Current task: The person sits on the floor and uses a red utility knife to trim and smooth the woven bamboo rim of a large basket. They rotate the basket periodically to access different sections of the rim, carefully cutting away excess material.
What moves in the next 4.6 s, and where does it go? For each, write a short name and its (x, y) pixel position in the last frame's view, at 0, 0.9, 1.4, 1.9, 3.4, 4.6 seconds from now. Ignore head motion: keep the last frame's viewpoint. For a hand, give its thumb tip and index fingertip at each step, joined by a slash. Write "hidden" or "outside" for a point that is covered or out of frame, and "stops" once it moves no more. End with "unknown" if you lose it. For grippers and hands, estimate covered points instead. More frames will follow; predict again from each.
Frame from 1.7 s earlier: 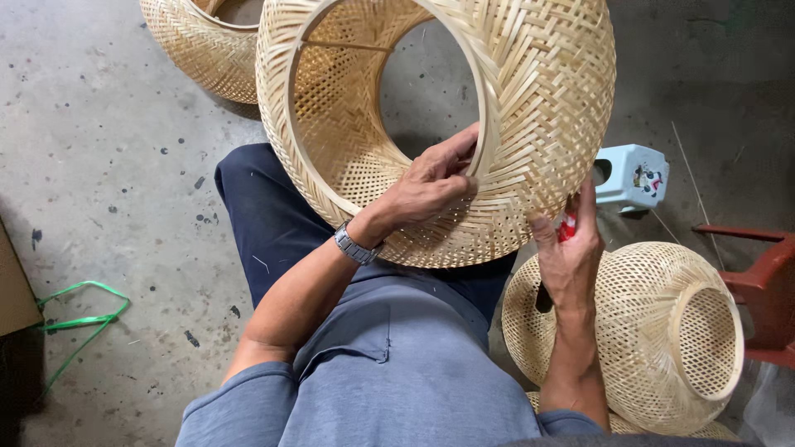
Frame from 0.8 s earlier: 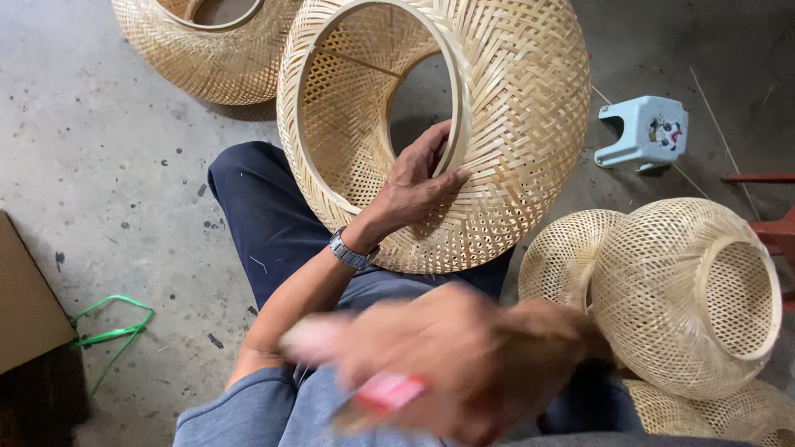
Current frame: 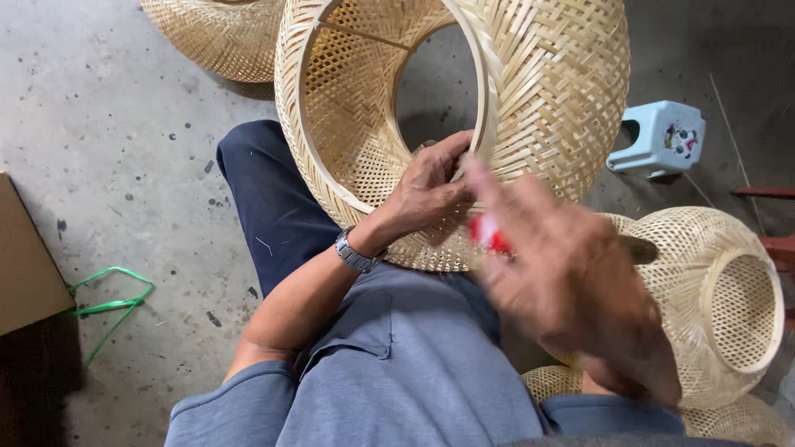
large woven bamboo basket: (452, 99) (451, 96) (449, 96) (452, 94) (443, 80) (439, 77)
red-wrapped knife with wooden handle: (492, 233) (553, 185) (550, 191) (553, 187) (568, 194) (535, 180)
left hand: (491, 180)/(501, 140) (497, 183)/(505, 149) (499, 185)/(506, 150) (503, 186)/(509, 150) (515, 169)/(519, 146) (518, 176)/(522, 142)
right hand: (472, 267)/(470, 182) (529, 204)/(536, 160) (530, 211)/(537, 171) (538, 202)/(544, 162) (553, 202)/(550, 185) (534, 197)/(542, 187)

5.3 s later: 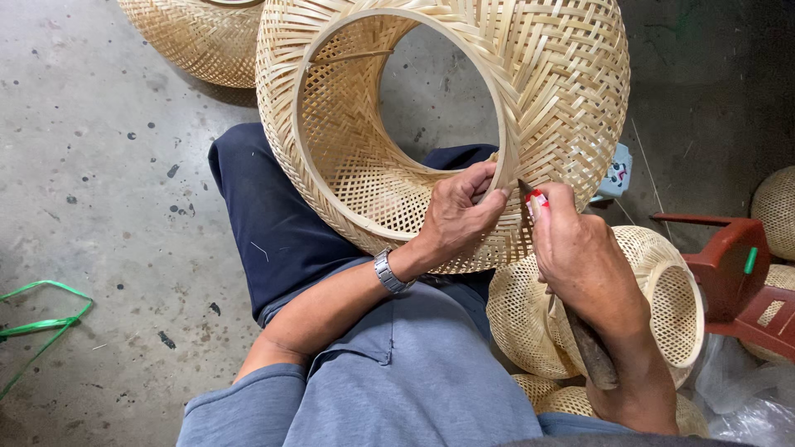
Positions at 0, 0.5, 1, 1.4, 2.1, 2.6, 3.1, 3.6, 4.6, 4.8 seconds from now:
large woven bamboo basket: (442, 104) (441, 104) (442, 104) (439, 104) (441, 105) (440, 107) (438, 103) (440, 104) (460, 107) (463, 120)
red-wrapped knife with wooden handle: (538, 202) (566, 202) (553, 203) (549, 200) (536, 188) (536, 183) (541, 198) (519, 193) (526, 184) (525, 183)
left hand: (504, 191)/(513, 175) (498, 184)/(508, 177) (494, 181)/(504, 173) (494, 183)/(505, 169) (496, 184)/(507, 173) (495, 180)/(504, 176) (492, 175)/(500, 168) (489, 177)/(498, 164) (497, 170)/(503, 155) (498, 172)/(504, 162)
right hand: (537, 206)/(542, 197) (560, 206)/(554, 182) (539, 219)/(538, 178) (535, 220)/(533, 176) (543, 208)/(529, 180) (538, 198)/(524, 177) (537, 212)/(528, 178) (541, 215)/(529, 187) (545, 207)/(548, 195) (543, 206)/(545, 194)

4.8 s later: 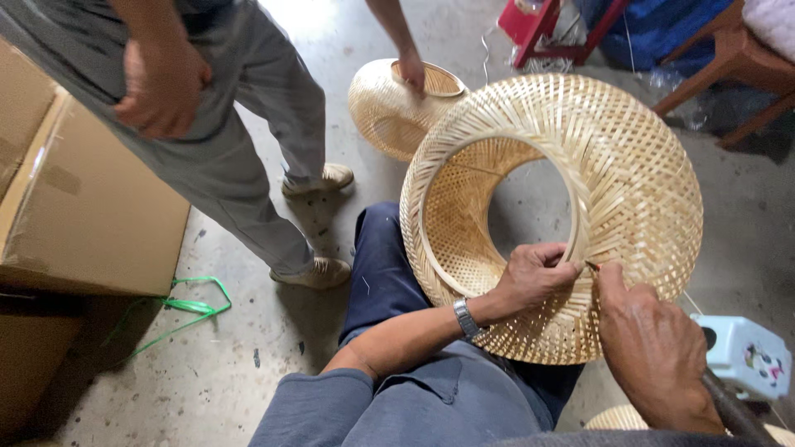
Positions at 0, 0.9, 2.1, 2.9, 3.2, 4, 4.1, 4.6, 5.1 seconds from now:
large woven bamboo basket: (551, 217) (544, 208) (544, 203) (529, 217) (527, 228) (534, 216) (533, 218) (531, 212) (531, 210)
red-wrapped knife with wooden handle: (601, 273) (682, 304) (663, 282) (660, 341) (612, 368) (644, 323) (632, 306) (609, 297) (609, 298)
left hand: (579, 264)/(586, 259) (552, 236)/(559, 257) (576, 241)/(586, 216) (568, 224)/(582, 216) (554, 227)/(565, 227) (555, 247)/(573, 233) (555, 246)/(572, 234) (558, 248)/(578, 241) (559, 248)/(578, 240)
right hand: (617, 297)/(621, 288) (639, 282)/(691, 270) (650, 269)/(668, 245) (693, 313)/(666, 286) (599, 333)/(572, 314) (636, 324)/(649, 302) (625, 312)/(634, 289) (604, 308)/(613, 283) (604, 310)/(612, 287)

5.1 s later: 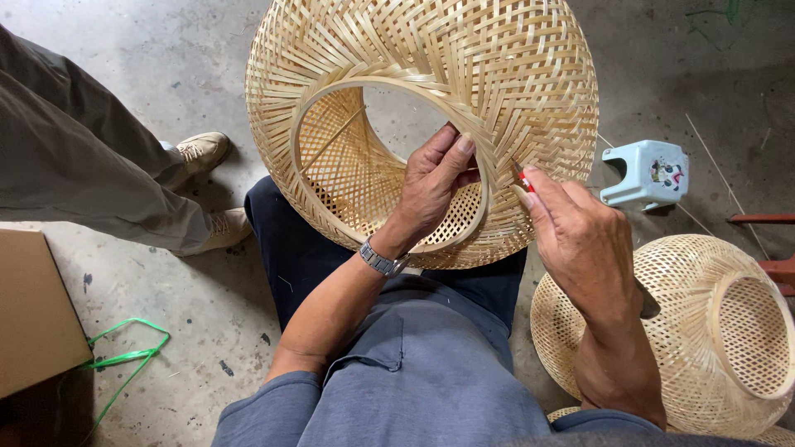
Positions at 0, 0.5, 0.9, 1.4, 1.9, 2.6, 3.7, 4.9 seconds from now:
large woven bamboo basket: (422, 108) (421, 110) (417, 111) (442, 132) (413, 116) (443, 131) (438, 129) (434, 124)
red-wrapped knife with wooden handle: (525, 184) (509, 175) (504, 169) (592, 171) (570, 204) (534, 220) (530, 202) (529, 202)
left hand: (464, 143)/(484, 125) (464, 151)/(486, 133) (467, 151)/(488, 141) (475, 151)/(485, 124) (472, 180)/(489, 125) (479, 209)/(501, 152) (489, 209)/(517, 156) (492, 207)/(517, 153)
right hand: (523, 198)/(526, 169) (508, 193)/(510, 159) (506, 191)/(508, 158) (561, 164)/(578, 137) (542, 207)/(553, 166) (510, 225)/(508, 190) (547, 218)/(518, 191) (550, 219)/(542, 195)

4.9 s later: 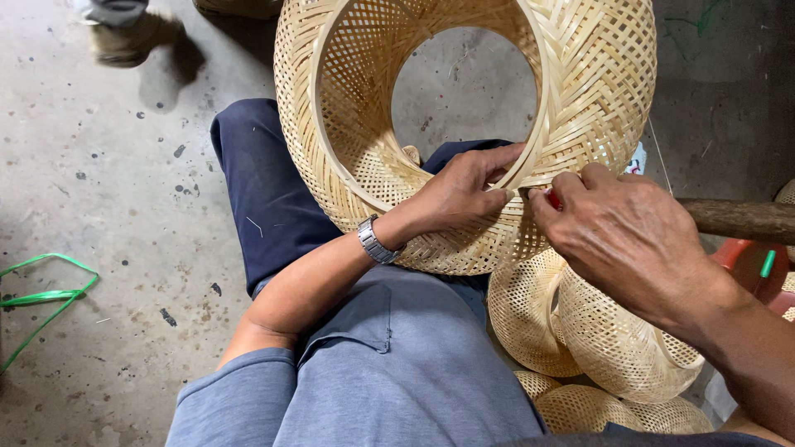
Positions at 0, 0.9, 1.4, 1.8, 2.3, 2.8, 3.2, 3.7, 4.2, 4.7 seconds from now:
large woven bamboo basket: (465, 97) (464, 95) (462, 94) (461, 95) (459, 100) (467, 87) (472, 115) (473, 123) (473, 125) (464, 111)
red-wrapped knife with wooden handle: (553, 197) (584, 194) (574, 204) (533, 223) (535, 219) (542, 188) (546, 192) (539, 193) (527, 188) (586, 170)
left hand: (508, 197)/(546, 144) (503, 187)/(536, 141) (503, 186)/(530, 140) (496, 185)/(527, 141) (498, 183)/(522, 134) (496, 174)/(526, 133) (504, 181)/(529, 139) (505, 184)/(530, 143) (504, 182)/(525, 144) (482, 146)/(500, 122)
right hand: (573, 218)/(567, 192) (568, 225)/(558, 188) (543, 204)/(541, 177) (528, 223)/(517, 186) (525, 220)/(516, 179) (524, 200)/(525, 164) (525, 202)/(529, 164) (522, 202)/(524, 164) (512, 199)/(514, 166) (555, 168)/(593, 121)

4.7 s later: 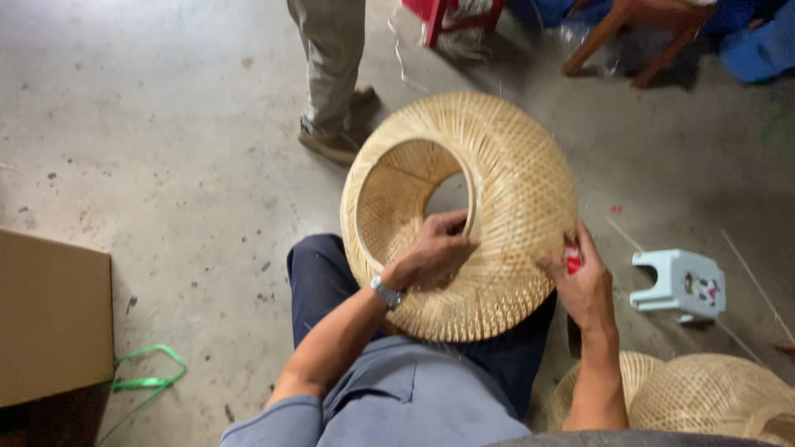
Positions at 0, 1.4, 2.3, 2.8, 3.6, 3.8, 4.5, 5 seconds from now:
large woven bamboo basket: (460, 216) (448, 203) stops
red-wrapped knife with wooden handle: (573, 257) (575, 289) (546, 275) (531, 266) (523, 262) (523, 260) (513, 251) (506, 245)
left hand: (477, 242)/(490, 223) (482, 260)/(489, 218) (486, 252)/(492, 223) (486, 253)/(493, 223) (490, 262)/(495, 222) (490, 262)/(494, 222) (490, 256)/(492, 214) (489, 239)/(494, 215)
right hand: (538, 255)/(576, 217) (533, 289)/(573, 244) (537, 279)/(543, 246) (528, 284)/(535, 256) (526, 276)/(547, 269) (526, 272)/(550, 266) (519, 265)/(545, 265) (509, 247)/(532, 252)

